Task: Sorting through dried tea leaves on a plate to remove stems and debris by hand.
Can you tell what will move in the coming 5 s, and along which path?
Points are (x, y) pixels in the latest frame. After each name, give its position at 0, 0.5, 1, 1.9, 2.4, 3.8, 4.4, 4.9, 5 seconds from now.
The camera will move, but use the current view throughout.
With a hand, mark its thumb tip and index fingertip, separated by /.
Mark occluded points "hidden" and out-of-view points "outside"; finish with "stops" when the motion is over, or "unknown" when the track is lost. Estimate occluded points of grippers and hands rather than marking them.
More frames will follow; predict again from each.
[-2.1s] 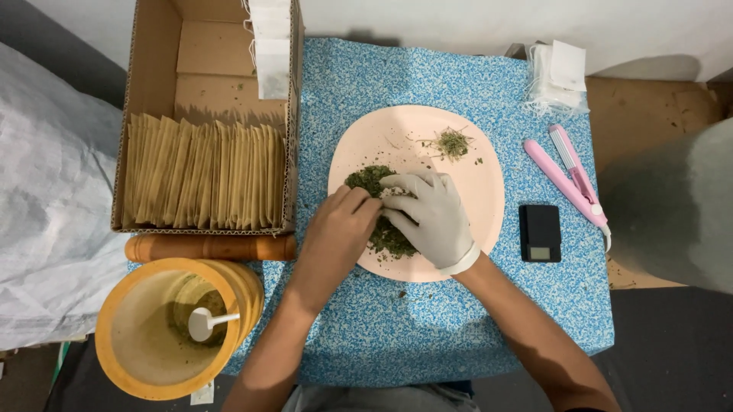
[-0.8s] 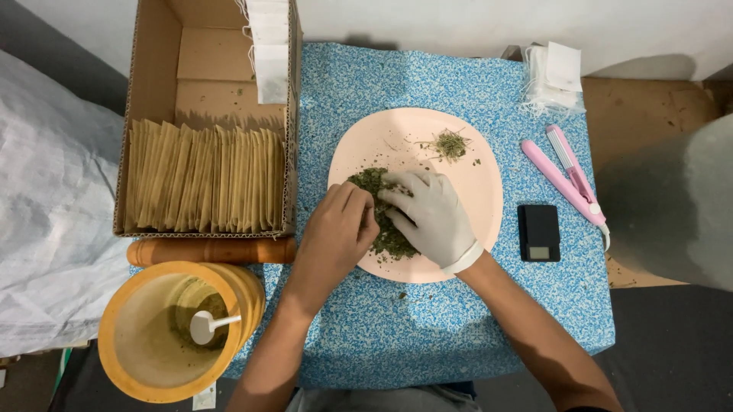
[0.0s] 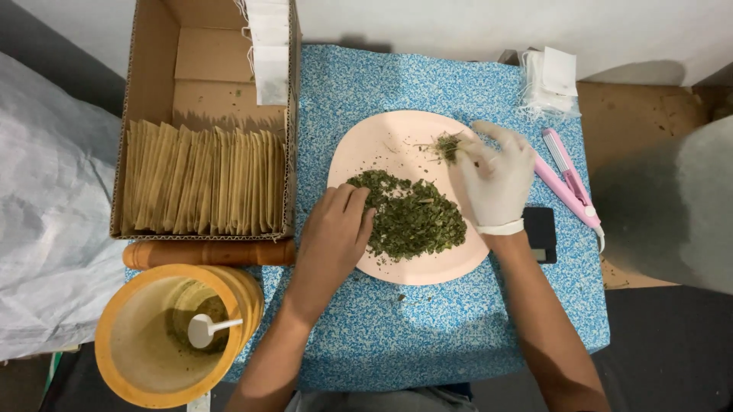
left hand: (375, 210)/(371, 196) (369, 213)/(368, 205) (378, 216)/(374, 214) (389, 220)/(390, 221) (386, 212)/(383, 214) (394, 222)/(397, 223) (394, 215)/(391, 212) (383, 216)/(382, 212) (383, 216)/(381, 211)
right hand: (459, 147)/(460, 149) (442, 165)/(435, 162) (420, 209)/(421, 200) (402, 217)/(400, 214) (431, 223)/(428, 211) (406, 220)/(400, 206) (423, 187)/(423, 191) (479, 146)/(479, 132) (473, 148)/(468, 138)

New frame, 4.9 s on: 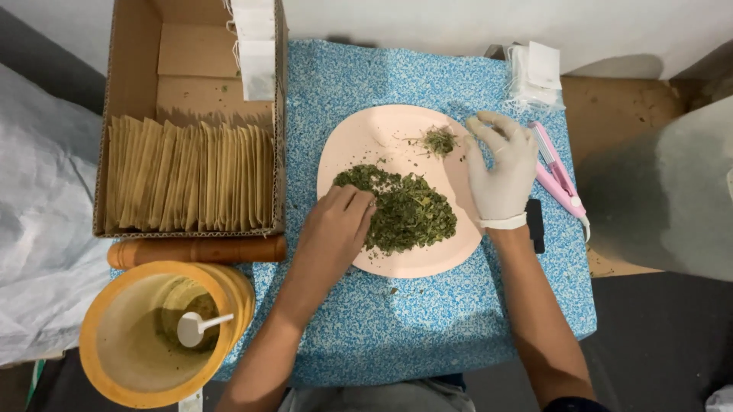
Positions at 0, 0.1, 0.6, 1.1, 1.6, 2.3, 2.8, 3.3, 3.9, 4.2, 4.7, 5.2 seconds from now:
left hand: (374, 208)/(374, 204) (374, 207)/(372, 203) (375, 215)/(374, 207) (375, 216)/(374, 212) (367, 205)/(367, 205) (366, 207)/(370, 206) (377, 207)/(376, 209) (377, 206)/(376, 208) (354, 197)/(363, 188) (341, 198)/(359, 182) (392, 208)/(406, 191) (419, 224)/(410, 212)
right hand: (467, 137)/(468, 122) (461, 138)/(457, 128) (428, 198)/(421, 197) (420, 209)/(415, 199) (394, 202)/(391, 194) (386, 208)/(385, 203) (382, 206)/(382, 203) (384, 205)/(382, 201) (456, 130)/(456, 124) (410, 156)/(412, 136) (432, 188)/(425, 179) (421, 207)/(420, 202)

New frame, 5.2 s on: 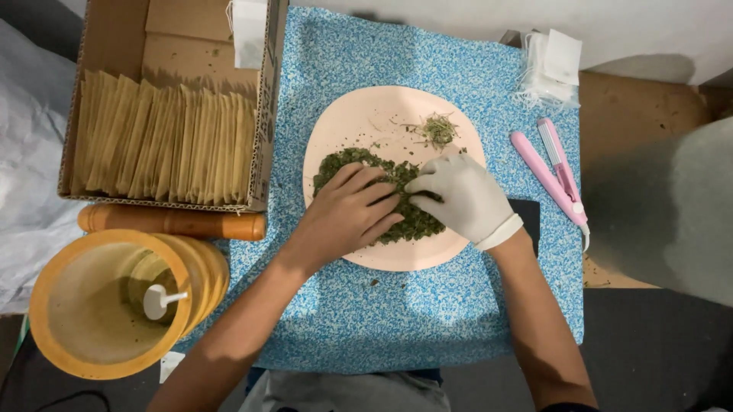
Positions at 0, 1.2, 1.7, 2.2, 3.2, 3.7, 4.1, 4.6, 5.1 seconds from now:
left hand: (403, 217)/(395, 204) (382, 192)/(383, 190) (376, 182)/(374, 187) (376, 184)/(374, 189) (378, 185)/(376, 190) (388, 196)/(390, 199) (388, 200)/(391, 201) (386, 200)/(392, 200) (381, 187)/(384, 179)
right hand: (410, 199)/(410, 194) (402, 192)/(402, 189) (415, 182)/(415, 176) (407, 208)/(410, 202) (393, 211)/(395, 205) (397, 202)/(397, 199) (397, 197)/(397, 192) (393, 192)/(390, 191) (443, 131)/(437, 133)

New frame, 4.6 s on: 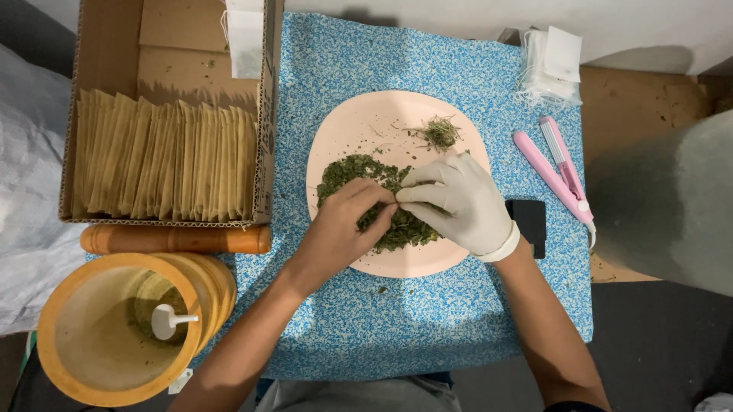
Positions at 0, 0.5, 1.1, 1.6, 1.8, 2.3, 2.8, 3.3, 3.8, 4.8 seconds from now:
left hand: (394, 207)/(399, 207) (388, 195)/(391, 186) (358, 193)/(363, 188) (384, 226)/(382, 225) (389, 228)/(375, 232) (388, 234)/(379, 234) (390, 224)/(383, 228) (389, 211)/(382, 216) (382, 203)/(381, 202) (341, 184)/(342, 178)
right hand: (399, 198)/(397, 198) (448, 134)/(442, 136) (416, 169)/(407, 171) (406, 216)/(409, 212) (391, 242)/(399, 233) (393, 236)/(400, 233) (389, 226)/(394, 209) (388, 208)/(388, 204) (454, 133)/(458, 131) (401, 172)/(402, 168)

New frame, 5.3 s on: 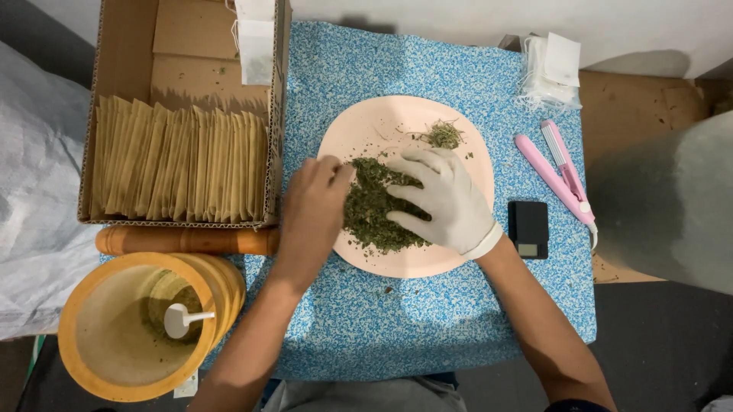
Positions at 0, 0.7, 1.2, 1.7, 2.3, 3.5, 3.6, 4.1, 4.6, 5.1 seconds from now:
left hand: (343, 189)/(354, 181) (341, 186)/(353, 191) (335, 185)/(347, 186) (347, 181)/(340, 181) (361, 181)/(355, 189) (384, 195)/(392, 187) (382, 196)/(389, 188) (378, 194)/(387, 185) (349, 178)/(369, 162) (310, 187)/(334, 154)
right hand: (384, 212)/(389, 193) (389, 202)/(391, 189) (390, 200)/(391, 190) (390, 200)/(392, 190) (389, 195)/(388, 186) (405, 185)/(404, 185) (406, 185)/(405, 185) (444, 149)/(444, 152) (460, 141)/(461, 133) (336, 256)/(320, 220)

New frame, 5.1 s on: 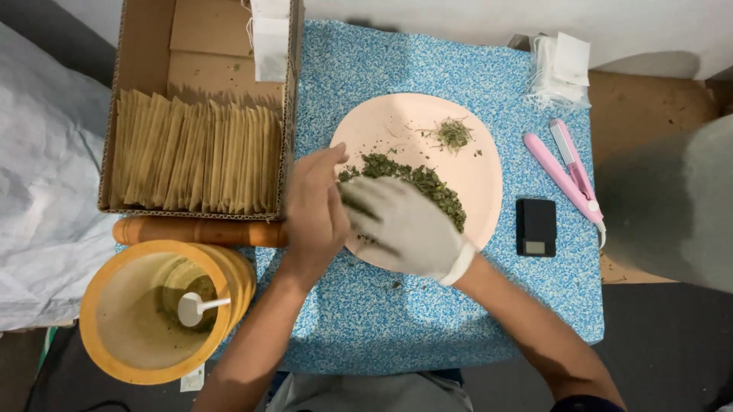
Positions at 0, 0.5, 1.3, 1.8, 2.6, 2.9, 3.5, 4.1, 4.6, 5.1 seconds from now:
pile of dried green tea leaves: (403, 187) (381, 197) (362, 225) stops
small clump of tea stems: (454, 134) (454, 134) (454, 134) (454, 134) (439, 120) (445, 125) (451, 133) (455, 135) (422, 140) (454, 128)
left hand: (323, 178)/(347, 147) (316, 199)/(327, 163) (312, 210)/(318, 171) (308, 206)/(315, 170) (315, 204)/(321, 170) (316, 206)/(322, 171) (319, 203)/(324, 168) (324, 200)/(329, 165) stops
right hand: (346, 249)/(331, 213) (357, 224)/(353, 189) (358, 174)/(339, 172) (364, 145)/(347, 145) (432, 131)/(432, 132) (435, 137)/(431, 134) (443, 148)/(440, 144) (450, 148)/(439, 146) (422, 145)/(404, 145) (446, 144)/(444, 138)

